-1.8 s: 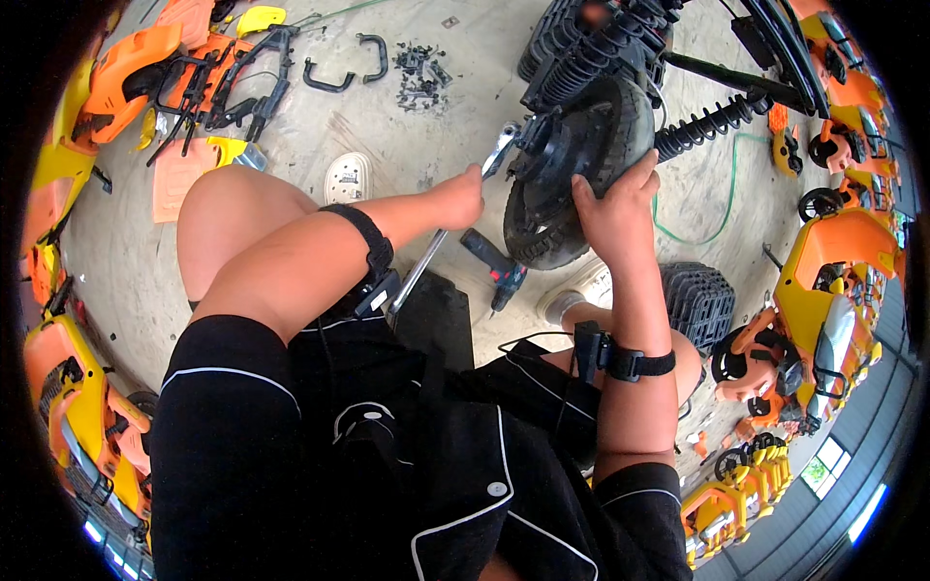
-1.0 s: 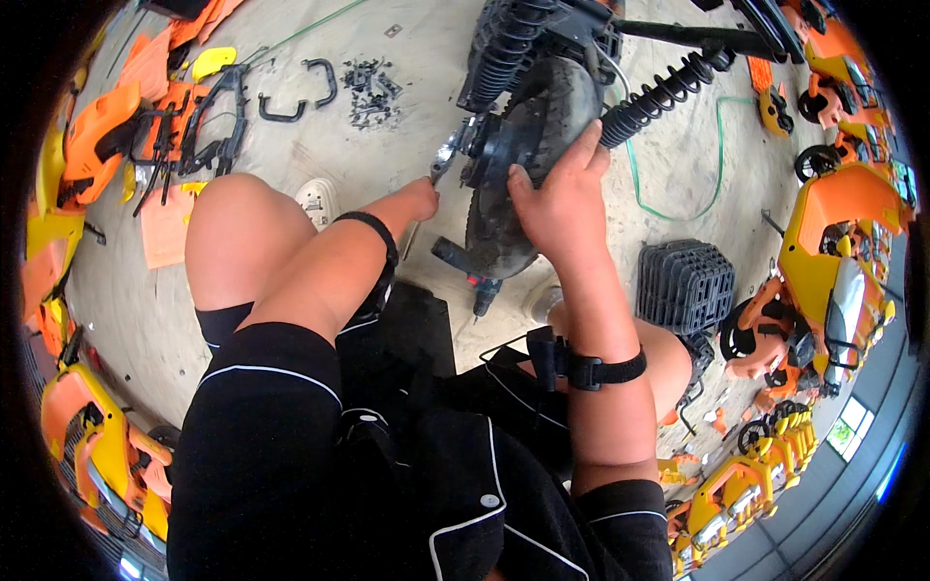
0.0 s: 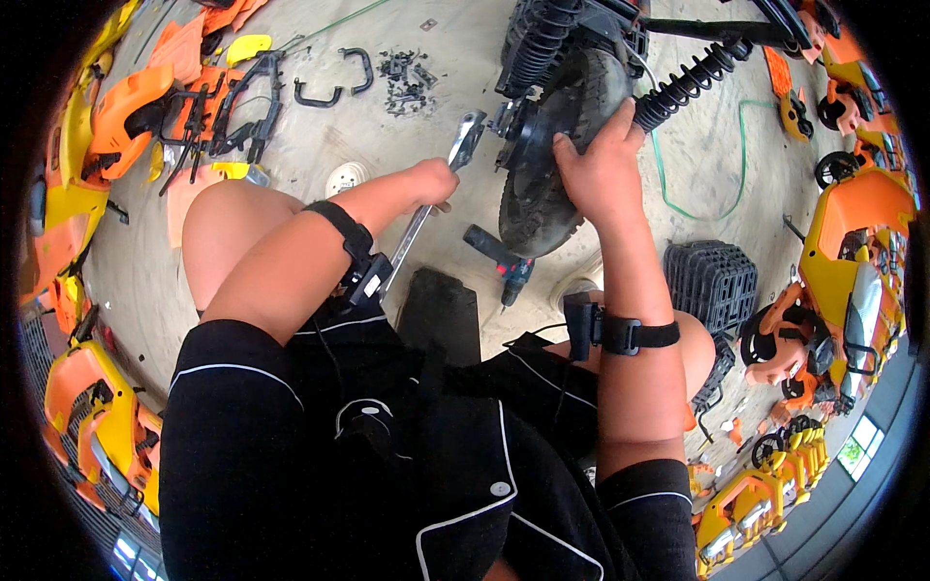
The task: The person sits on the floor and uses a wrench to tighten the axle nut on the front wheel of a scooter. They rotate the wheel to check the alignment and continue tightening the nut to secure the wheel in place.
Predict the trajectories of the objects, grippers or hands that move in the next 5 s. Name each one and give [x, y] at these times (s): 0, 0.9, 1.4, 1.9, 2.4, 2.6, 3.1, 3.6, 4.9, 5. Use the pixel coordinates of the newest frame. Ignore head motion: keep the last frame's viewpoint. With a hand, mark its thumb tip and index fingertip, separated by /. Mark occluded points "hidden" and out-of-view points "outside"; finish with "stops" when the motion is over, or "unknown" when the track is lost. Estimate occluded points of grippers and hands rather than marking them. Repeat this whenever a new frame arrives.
large silver adjustable wrench: [433, 196] [450, 205] [431, 189] [422, 127] [426, 112] [432, 112] [438, 118] [459, 126] [444, 214] [444, 210]
left hand: [450, 182]/[452, 190] [471, 189]/[465, 185] [470, 163]/[464, 175] [465, 119]/[462, 137] [467, 117]/[466, 135] [466, 119]/[469, 131] [469, 120]/[468, 131] [491, 123]/[484, 131] [462, 216]/[439, 187] [461, 214]/[433, 189]

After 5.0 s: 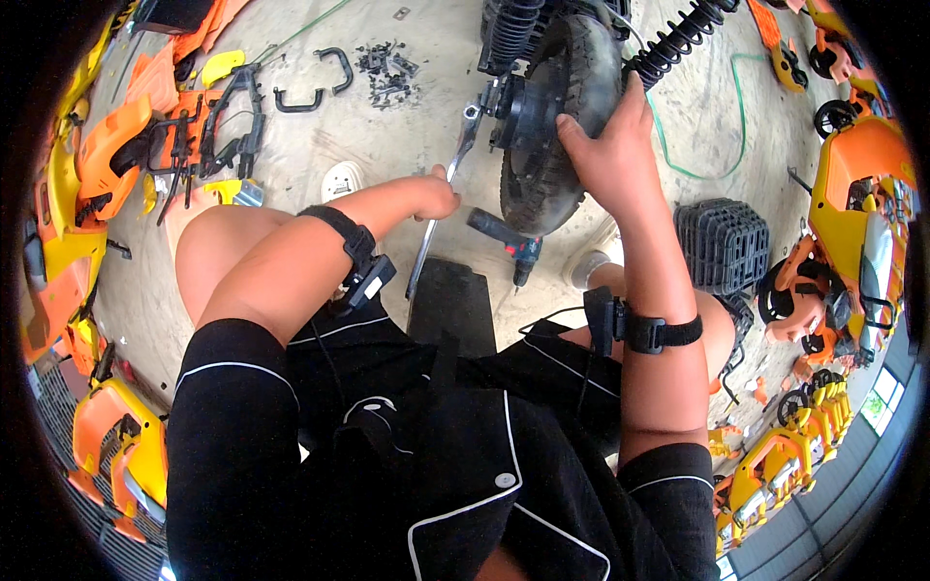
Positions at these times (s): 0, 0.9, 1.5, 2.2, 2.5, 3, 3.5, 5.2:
large silver adjustable wrench: [443, 196] [439, 174] [444, 164] [422, 162] [410, 163] [416, 155] [413, 162] [431, 176]
left hand: [462, 199]/[429, 176] [450, 176]/[437, 180] [455, 165]/[447, 171] [449, 137]/[452, 141] [452, 137]/[448, 145] [460, 127]/[457, 140] [464, 127]/[463, 145] [470, 152]/[465, 163]
right hand: [567, 120]/[642, 79] [552, 157]/[625, 112] [554, 154]/[630, 114] [559, 148]/[633, 107] [559, 143]/[631, 102] [561, 141]/[629, 101] [560, 144]/[632, 102] [551, 146]/[633, 104]

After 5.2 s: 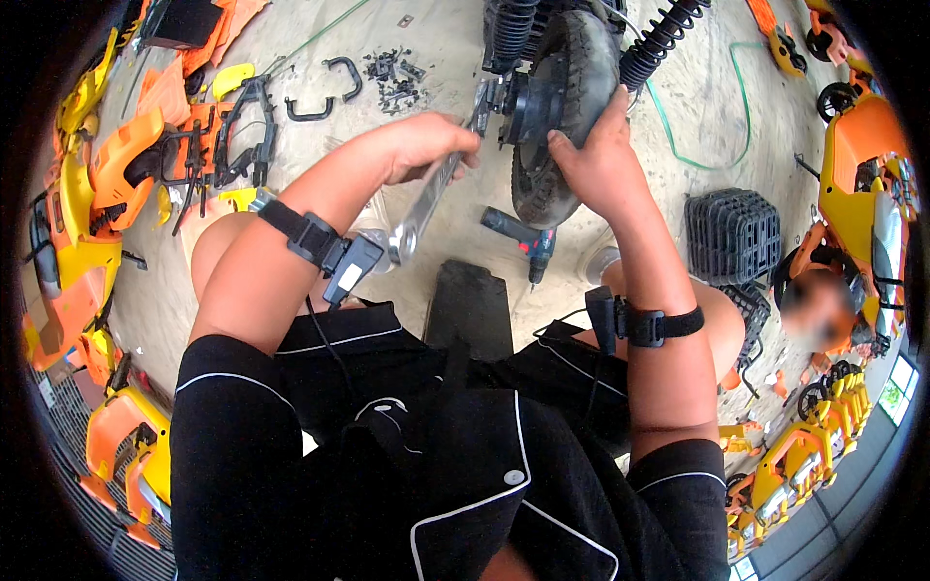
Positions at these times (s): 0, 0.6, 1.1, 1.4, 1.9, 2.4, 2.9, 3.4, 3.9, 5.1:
large silver adjustable wrench: [442, 171] [455, 198] [451, 190] [455, 187] [452, 176] [453, 167] [459, 156] [467, 155] [423, 174] [434, 140]
left hand: [478, 147]/[475, 158] [470, 194]/[463, 195] [470, 182]/[455, 186] [470, 184]/[461, 180] [464, 175]/[450, 181] [466, 179]/[447, 175] [460, 164]/[453, 167] [473, 164]/[467, 163] [432, 174]/[430, 178] [454, 121]/[463, 125]
right hand: [556, 137]/[632, 92] [559, 135]/[631, 91] [556, 136]/[628, 98] [555, 138]/[628, 99] [554, 136]/[624, 97] [555, 130]/[624, 93] [550, 122]/[619, 86] [553, 120]/[622, 83] [533, 108]/[608, 69] [545, 109]/[612, 67]

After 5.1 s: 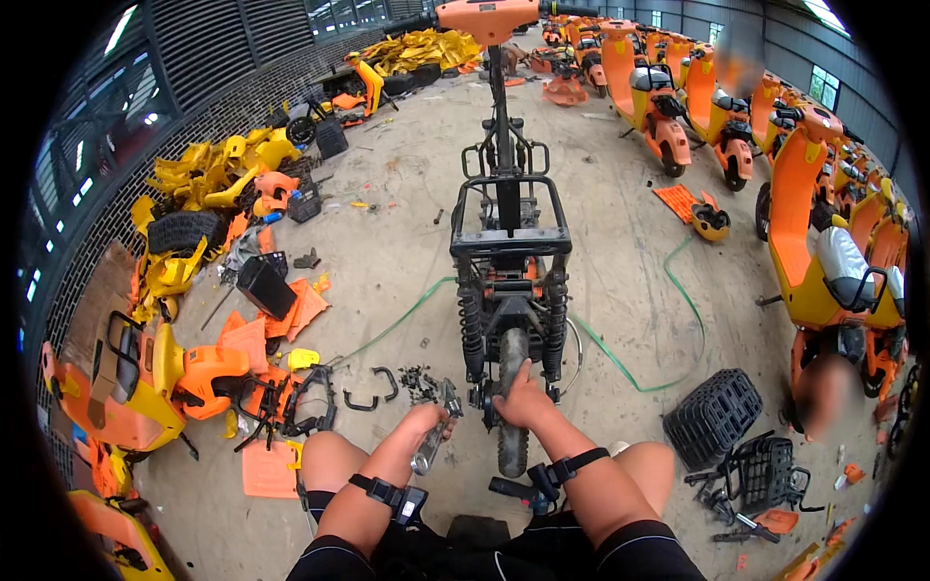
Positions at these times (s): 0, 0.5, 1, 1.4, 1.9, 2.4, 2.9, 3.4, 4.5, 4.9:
large silver adjustable wrench: [436, 428] [440, 415] [424, 446] [437, 440] [433, 403] [439, 420] [450, 453] [461, 463] [461, 454] [457, 445]
left hand: [447, 417]/[453, 418] [444, 400]/[445, 400] [444, 434]/[445, 437] [453, 431]/[454, 435] [447, 393]/[452, 403] [450, 408]/[455, 416] [463, 455]/[450, 441] [472, 474]/[455, 444] [464, 458]/[457, 449] [463, 450]/[461, 441]
right hand: [495, 401]/[533, 361] [498, 400]/[535, 359] [506, 398]/[540, 358] [507, 397]/[538, 358] [503, 398]/[538, 359] [501, 399]/[537, 361] [499, 401]/[536, 362] [498, 400]/[536, 364] [488, 405]/[530, 365] [491, 421]/[517, 378]

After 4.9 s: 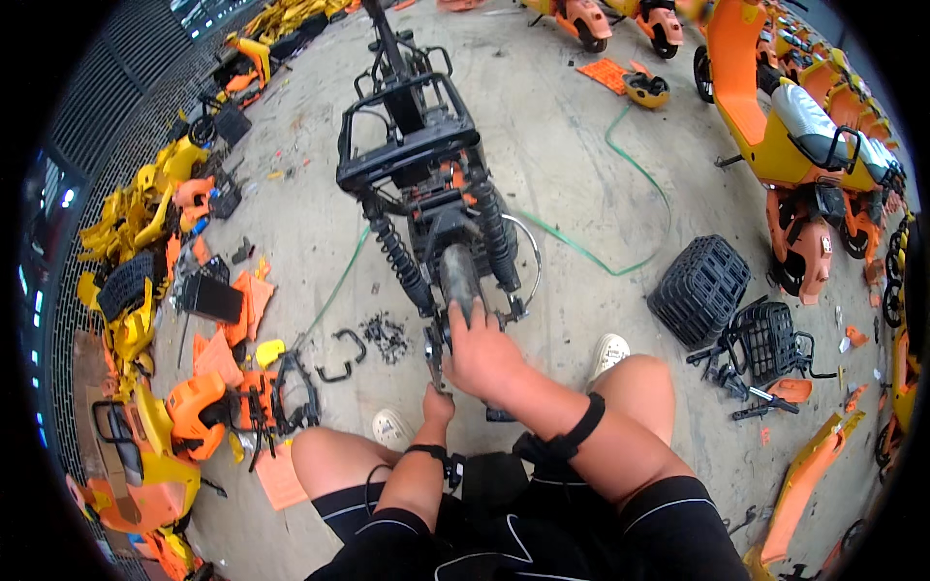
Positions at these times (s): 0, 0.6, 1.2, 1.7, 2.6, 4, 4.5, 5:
left hand: [447, 388]/[442, 379] [454, 377]/[451, 366] [447, 382]/[440, 365] [447, 371]/[439, 362] [452, 395]/[447, 392] [452, 375]/[444, 363] [443, 381]/[444, 378] [427, 373]/[430, 376]
right hand: [451, 360]/[463, 302] [444, 375]/[456, 329] [445, 372]/[456, 328] [456, 371]/[459, 329] [473, 349]/[486, 301] [462, 345]/[481, 295] stops

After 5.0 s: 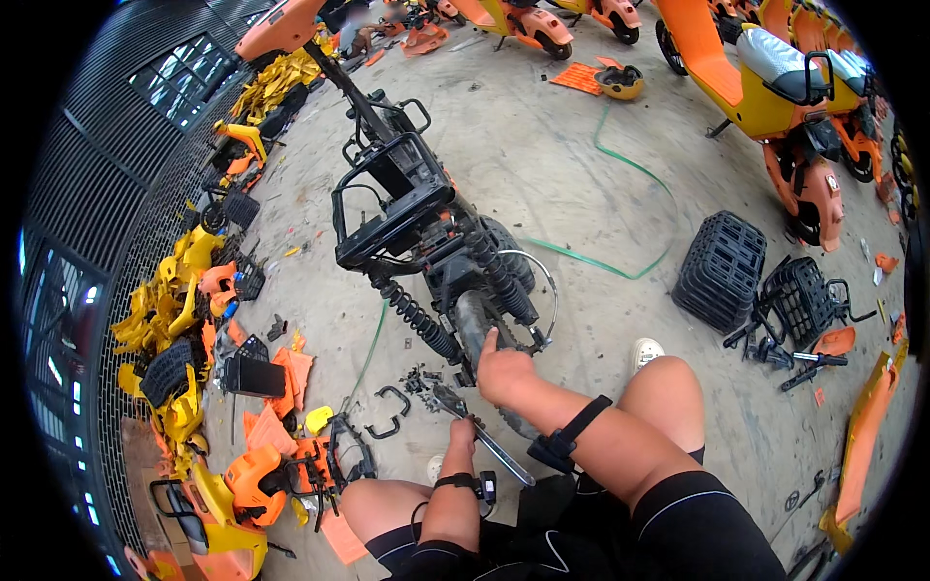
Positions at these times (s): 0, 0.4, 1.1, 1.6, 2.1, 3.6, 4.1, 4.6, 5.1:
large silver adjustable wrench: [480, 433] [460, 431] [459, 422] [453, 427] [459, 433] [463, 440] [464, 442] [481, 446] [495, 445]
left hand: [471, 413]/[475, 415] [454, 404]/[458, 403] [448, 404]/[440, 400] [440, 409]/[429, 406] [454, 414]/[445, 406] [463, 417]/[467, 413] [470, 419]/[473, 415] [480, 420]/[472, 408] [493, 428]/[480, 414]

